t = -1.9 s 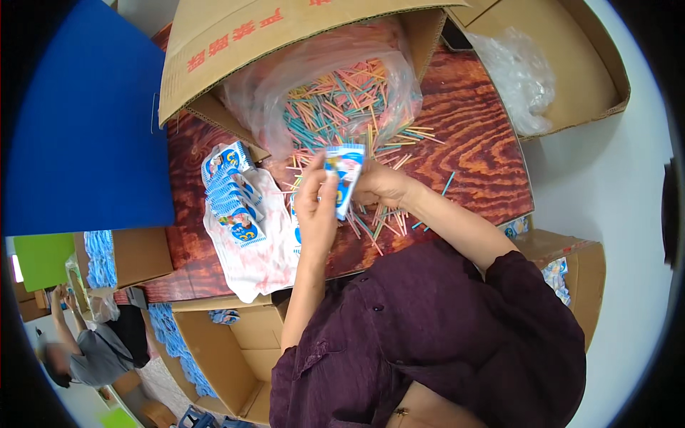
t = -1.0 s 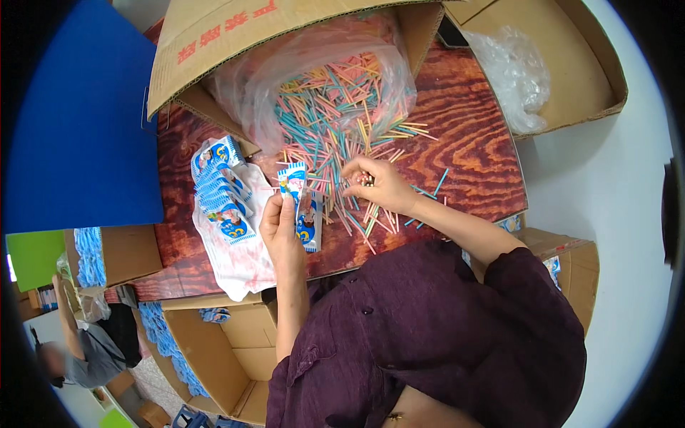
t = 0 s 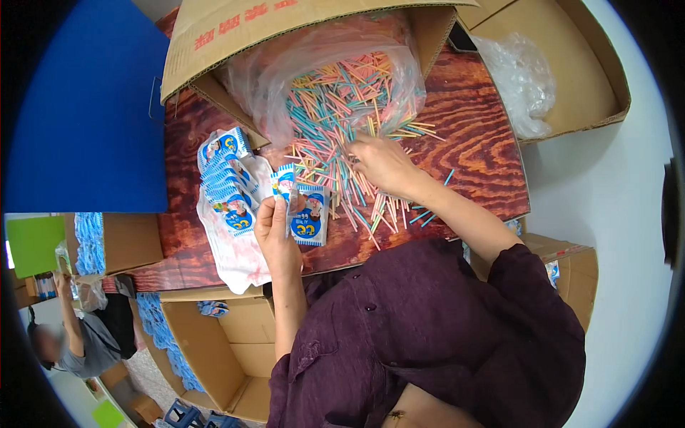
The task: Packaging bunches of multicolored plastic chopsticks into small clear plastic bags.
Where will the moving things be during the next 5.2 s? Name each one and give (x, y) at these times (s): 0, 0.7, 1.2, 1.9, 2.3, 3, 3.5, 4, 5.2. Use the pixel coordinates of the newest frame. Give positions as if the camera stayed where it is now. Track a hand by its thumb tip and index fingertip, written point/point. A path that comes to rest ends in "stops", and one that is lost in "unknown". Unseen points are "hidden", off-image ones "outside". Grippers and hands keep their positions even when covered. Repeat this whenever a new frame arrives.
blue and white printed plastic packet: (284, 188) (355, 168) (294, 162) (340, 212) (340, 214) (341, 219) stops
bunch of multicolored plastic sticks: (361, 158) (376, 182) (374, 168) (377, 159) (358, 170) (357, 180) (354, 181) (358, 186) (367, 172)
left hand: (278, 203)/(285, 199) (339, 170)/(339, 169) (288, 174)/(297, 177) (324, 210)/(322, 208) (327, 214)/(327, 211) (329, 218)/(329, 217) (327, 220)/(328, 214) (329, 223)/(329, 218) (327, 223)/(325, 221)
right hand: (352, 165)/(353, 154) (351, 175)/(346, 180) (350, 172)/(351, 173) (379, 116)/(352, 129) (358, 123)/(328, 142) (356, 135)/(329, 152) (357, 133)/(329, 147) (370, 142)/(342, 154) (362, 121)/(330, 142)

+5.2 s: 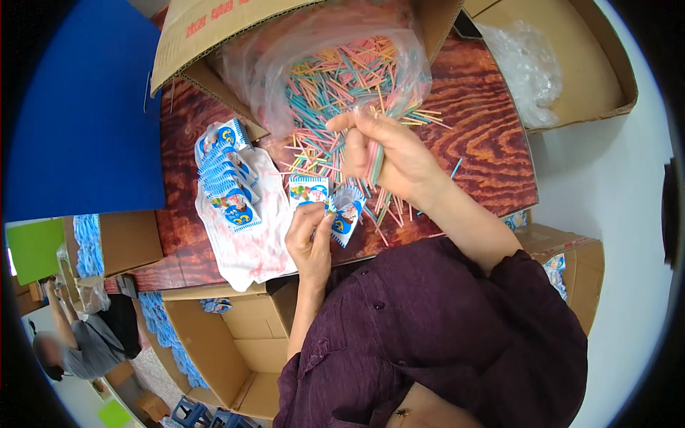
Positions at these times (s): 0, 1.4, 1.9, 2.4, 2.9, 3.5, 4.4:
blue and white printed plastic packet: (347, 213) (336, 209) (304, 225) (246, 218) (271, 224) (249, 205) (245, 209)
bunch of multicolored plastic sticks: (374, 162) (337, 200) hidden hidden hidden hidden hidden
left hand: (331, 216)/(329, 214) (328, 211)/(326, 202) (292, 220)/(294, 214) (223, 215)/(228, 198) (259, 224)/(258, 212) (243, 207)/(231, 204) (306, 218)/(304, 217)
right hand: (368, 107)/(334, 130) (337, 220)/(307, 167) (328, 228)/(303, 204) (322, 216)/(312, 204) (298, 227)/(292, 222) (341, 193)/(340, 193) (315, 193)/(318, 185)

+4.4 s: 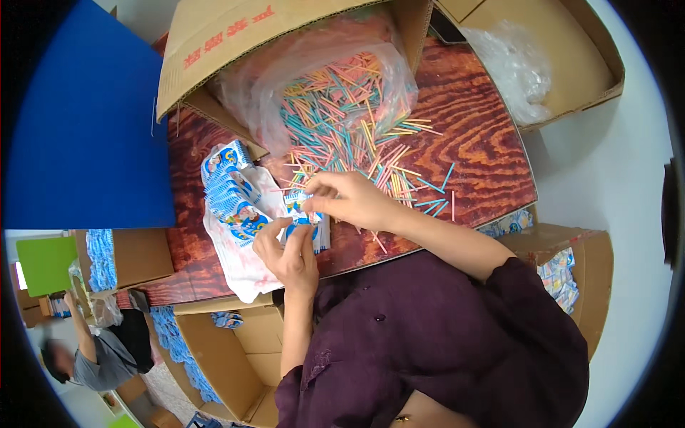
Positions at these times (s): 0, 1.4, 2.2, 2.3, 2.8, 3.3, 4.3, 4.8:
blue and white printed plastic packet: (302, 212) (318, 204) (314, 199) (306, 199) (344, 152) (368, 163) (317, 171) (354, 205)
bunch of multicolored plastic sticks: hidden hidden (335, 85) (342, 105) (371, 179) (381, 187) (420, 149) (400, 147)
left hand: (307, 230)/(306, 228) (311, 215)/(314, 213) (308, 211)/(311, 209) (304, 209)/(306, 206) (333, 161)/(338, 160) (351, 169)/(355, 168) (315, 189)/(316, 187) (337, 210)/(337, 205)
right hand: (314, 205)/(317, 198) (373, 77)/(355, 69) (331, 89)/(329, 86) (333, 113)/(332, 115) (345, 187)/(346, 190) (345, 180)/(357, 184) (399, 150)/(402, 127) (400, 106)/(379, 117)

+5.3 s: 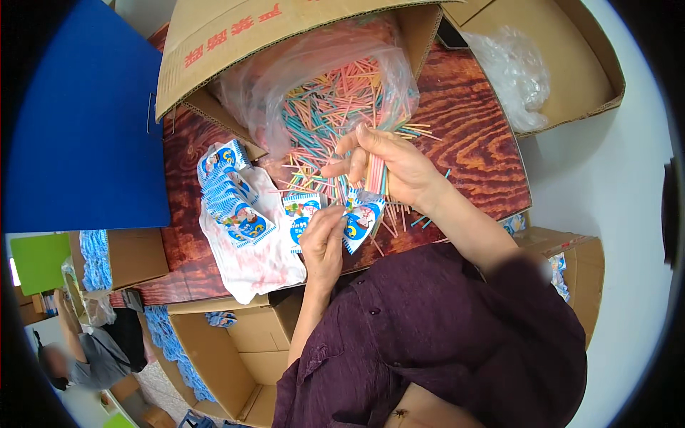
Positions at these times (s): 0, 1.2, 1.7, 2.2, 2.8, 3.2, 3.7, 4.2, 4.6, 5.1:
blue and white printed plastic packet: (362, 219) (336, 216) (249, 224) stops
blue and white printed plastic packet: (300, 219) (300, 219) (300, 219) (300, 218) (311, 222) (321, 218) (323, 216) (315, 216) (300, 212) (343, 159)
bunch of multicolored plastic sticks: (376, 173) (337, 210) hidden hidden hidden hidden hidden hidden hidden hidden
bunch of multicolored plastic sticks: hidden hidden hidden hidden hidden hidden hidden (327, 88) (345, 119) (363, 172)
left hand: (343, 221)/(343, 214) (327, 220)/(325, 211) (243, 224)/(243, 224) (308, 219)/(301, 216) (307, 223)/(302, 223) (311, 223)/(312, 226) (310, 220)/(310, 220) (303, 218)/(304, 216) (294, 212)/(296, 208) (329, 162)/(333, 160)
right hand: (367, 122)/(339, 146) (348, 222)/(319, 177) (330, 234)/(308, 206) (332, 214)/(317, 197) (316, 205)/(320, 205) (327, 184)/(328, 185) (351, 108)/(340, 92) (326, 95)/(328, 97) (334, 120)/(334, 127) (338, 187)/(345, 185)

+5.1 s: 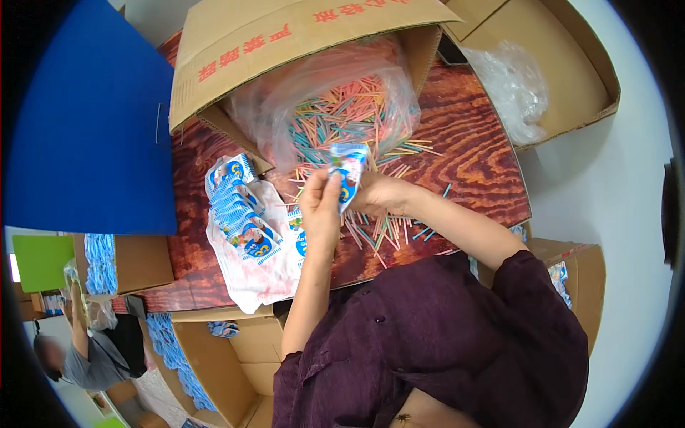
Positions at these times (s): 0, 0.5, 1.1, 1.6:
blue and white printed plastic packet: (347, 174) (329, 190) (330, 203) (323, 211)
bunch of multicolored plastic sticks: (366, 187) (423, 166) (417, 173) (419, 155)
left hand: (334, 178)/(338, 176) (312, 202)/(313, 202) (312, 213)/(314, 210) (308, 218)/(310, 215)
right hand: (342, 202)/(349, 199) (401, 163)/(401, 166) (403, 173)/(396, 170) (402, 150)/(392, 150)

